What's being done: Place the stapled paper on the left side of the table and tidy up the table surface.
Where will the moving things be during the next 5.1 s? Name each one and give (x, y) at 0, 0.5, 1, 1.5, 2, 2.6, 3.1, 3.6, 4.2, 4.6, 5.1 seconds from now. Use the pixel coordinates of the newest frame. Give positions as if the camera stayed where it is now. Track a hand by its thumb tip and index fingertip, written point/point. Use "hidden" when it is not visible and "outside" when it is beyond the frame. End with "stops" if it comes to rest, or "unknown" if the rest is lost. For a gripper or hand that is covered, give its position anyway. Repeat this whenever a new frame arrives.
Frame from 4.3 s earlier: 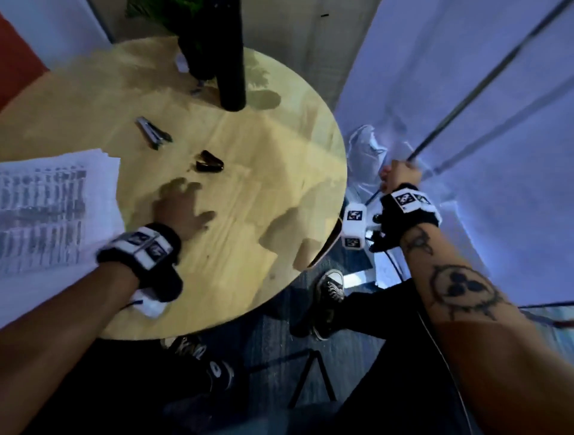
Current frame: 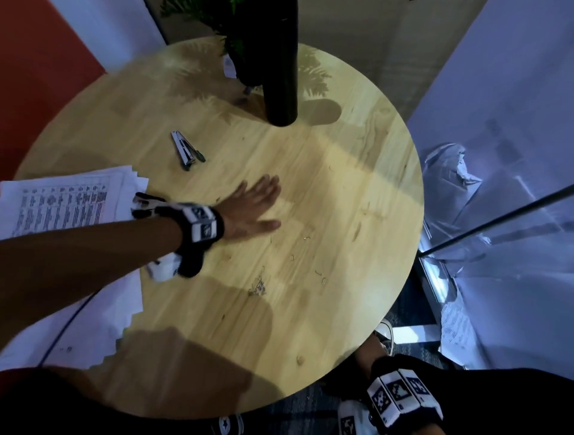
black waste bin with pale rim: hidden hidden (358, 353) (361, 358) (380, 356) (357, 369) (361, 355) (365, 346) (431, 255) (407, 285) (410, 273)
left hand: (287, 219)/(278, 183) (288, 213)/(274, 190) (224, 285)/(207, 263) (328, 294)/(303, 256) outside/(386, 351) (239, 289)/(208, 277) (354, 259)/(320, 233) (360, 378)/(359, 331) (337, 327)/(321, 269) (337, 328)/(320, 271) (321, 315)/(311, 270)

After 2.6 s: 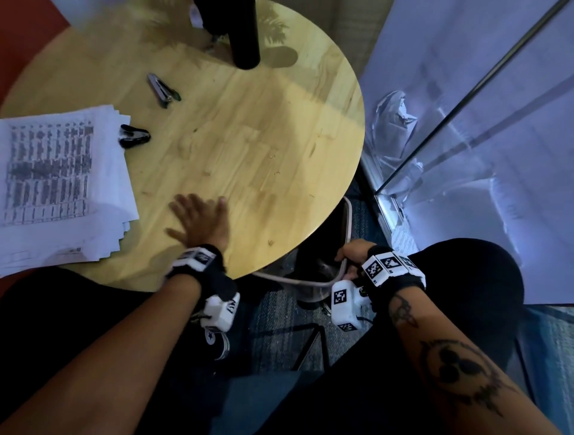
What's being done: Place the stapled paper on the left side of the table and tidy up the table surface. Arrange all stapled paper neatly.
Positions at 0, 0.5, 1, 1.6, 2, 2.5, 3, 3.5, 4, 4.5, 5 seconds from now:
stack of printed paper: (54, 181) (54, 181) (54, 181) (54, 181) (54, 181) (54, 181) (84, 186) (107, 184) (114, 190) (217, 193) (236, 186)
black waste bin with pale rim: (316, 251) (320, 248) (324, 242) (375, 174) (357, 201) (355, 180) hidden hidden hidden hidden hidden
left hand: (219, 198)/(192, 196) (310, 168)/(283, 155) (314, 240)/(313, 213) (299, 220)/(285, 181) (299, 221)/(284, 182) (286, 211)/(277, 182) (37, 192)/(17, 194) (23, 203)/(9, 216) (57, 231)/(57, 217) (152, 221)/(159, 204) (185, 199)/(183, 186)
right hand: (337, 259)/(341, 261) (335, 256)/(339, 256) (336, 255)/(336, 258) (354, 210)/(362, 215) (347, 227)/(353, 233) (377, 171)/(397, 166) (163, 174)/(186, 158) (105, 191)/(143, 181) (112, 167)/(139, 163) (221, 183)/(227, 177) (258, 184)/(260, 183)

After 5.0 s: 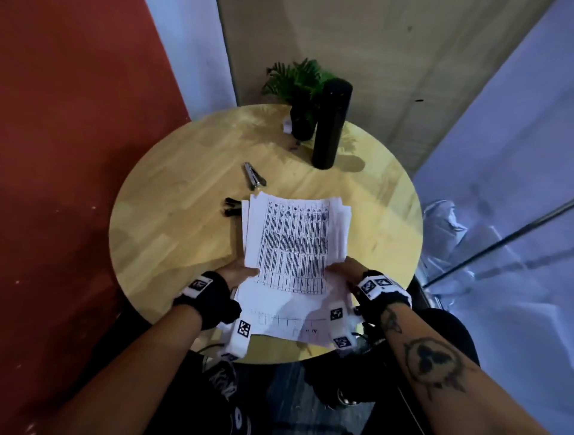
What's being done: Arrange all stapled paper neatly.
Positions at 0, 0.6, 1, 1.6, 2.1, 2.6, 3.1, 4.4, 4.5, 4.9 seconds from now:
stack of printed paper: (293, 262) (305, 221) (310, 210) (297, 243) (304, 247) (300, 246) (301, 243) (301, 254) (301, 252) (297, 259)
left hand: (258, 271)/(255, 257) (260, 216)/(259, 199) (257, 212)/(255, 190) (243, 227)/(243, 218) (257, 244)/(257, 218) (254, 242)/(250, 211) (258, 231)/(257, 211) (227, 185)/(219, 206) (226, 187)/(220, 206) (227, 190)/(219, 209)
right hand: (324, 270)/(326, 270) (349, 245)/(348, 227) (359, 236)/(362, 219) (352, 263)/(356, 242) (348, 267)/(364, 243) (335, 266)/(358, 247) (343, 243)/(356, 228) (334, 256)/(353, 229) (335, 253)/(357, 231) (333, 249)/(348, 227)

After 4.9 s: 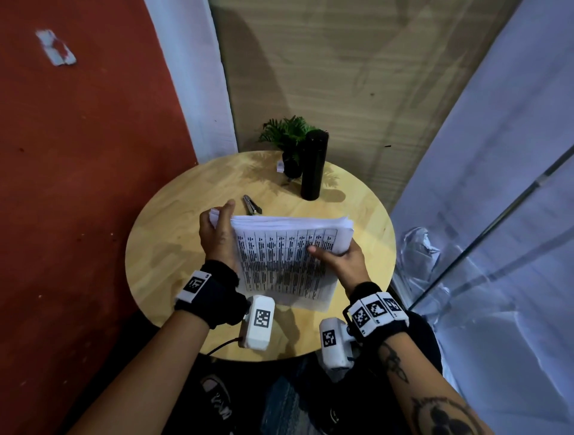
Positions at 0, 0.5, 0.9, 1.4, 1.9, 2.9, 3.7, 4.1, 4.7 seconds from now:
stack of printed paper: (284, 260) (284, 252) (286, 250) (282, 257) (286, 255) (280, 257) (280, 253) (275, 243) (275, 245)
left hand: (231, 202)/(225, 214) (233, 202)/(227, 213) (231, 201)/(228, 215) (231, 202)/(224, 220) (238, 208)/(228, 221) (235, 226)/(223, 223) (235, 256)/(228, 243) (235, 247)/(221, 238) (231, 251)/(220, 246)
right hand: (311, 248)/(323, 233) (329, 240)/(338, 235) (322, 237)/(347, 215) (310, 240)/(316, 222) (328, 231)/(326, 205) (310, 249)/(334, 227) (322, 253)/(330, 243) (312, 246)/(328, 227) (319, 259)/(323, 252)

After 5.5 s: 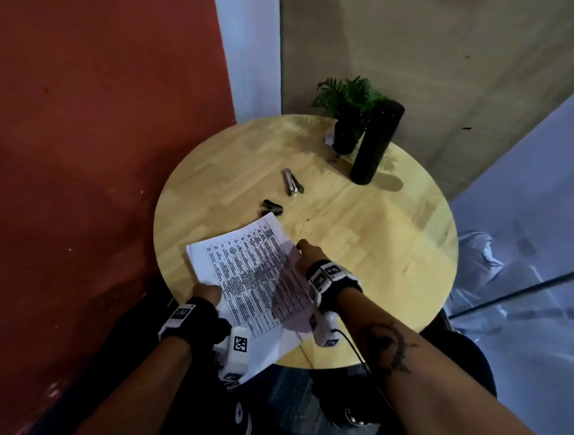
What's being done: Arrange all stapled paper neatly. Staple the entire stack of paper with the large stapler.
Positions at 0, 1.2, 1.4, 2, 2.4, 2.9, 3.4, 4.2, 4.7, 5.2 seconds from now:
stack of printed paper: (255, 287) (256, 275) (254, 272) (307, 250) (324, 257) (324, 261) (323, 265) (343, 262) (338, 260) (334, 255)
silver and black stapler: (292, 182) (304, 175) (336, 228) (405, 231) (405, 271) (412, 266) (441, 261) (273, 202) (259, 217) (252, 216)
left hand: (213, 292)/(212, 295) (209, 269)/(202, 265) (211, 266)/(203, 266) (250, 240)/(251, 231) (265, 260)/(256, 254) (255, 220)/(252, 216) (253, 227)/(252, 221) (253, 241)/(253, 220) (252, 247)/(256, 225) (252, 247)/(260, 235)
right hand: (296, 259)/(300, 251) (310, 173)/(301, 171) (324, 212)/(330, 223) (373, 222)/(385, 226) (383, 257)/(390, 266) (384, 250)/(393, 254) (422, 234)/(428, 242) (255, 193)/(276, 185) (240, 201)/(265, 203) (235, 200)/(255, 209)

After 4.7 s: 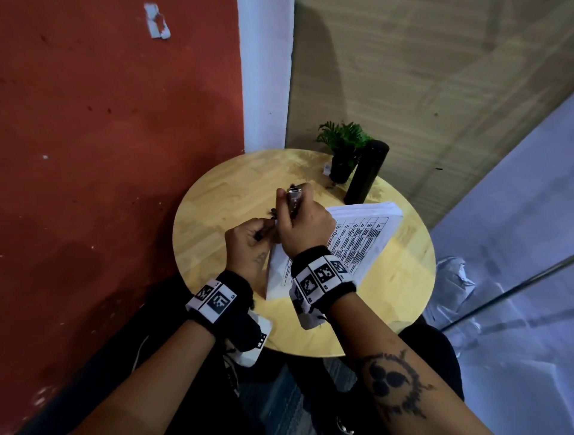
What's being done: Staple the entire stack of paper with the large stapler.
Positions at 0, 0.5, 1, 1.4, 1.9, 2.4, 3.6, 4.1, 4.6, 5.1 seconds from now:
stack of printed paper: (343, 244) (339, 240) (333, 233) (338, 235) (327, 251) (328, 257) (321, 302) (309, 276) (309, 270) (309, 268)
silver and black stapler: (291, 201) (284, 202) (285, 200) (291, 201) (427, 251) (386, 248) (375, 301) (361, 277) (311, 271) (308, 259)
left hand: (276, 233)/(281, 215) (276, 233)/(284, 223) (276, 231)/(282, 227) (286, 235)/(295, 225) (290, 233)/(287, 227) (295, 235)/(293, 236) (291, 287)/(283, 282) (275, 267)/(265, 251) (290, 309)/(293, 274) (287, 299)/(294, 280)
right hand: (279, 189)/(292, 196) (272, 191)/(283, 201) (269, 184)/(279, 202) (277, 185)/(288, 205) (417, 229)/(417, 240) (366, 251)/(370, 235) (361, 297)/(361, 301) (350, 278)/(353, 278) (307, 275)/(312, 275) (305, 256)/(316, 249)

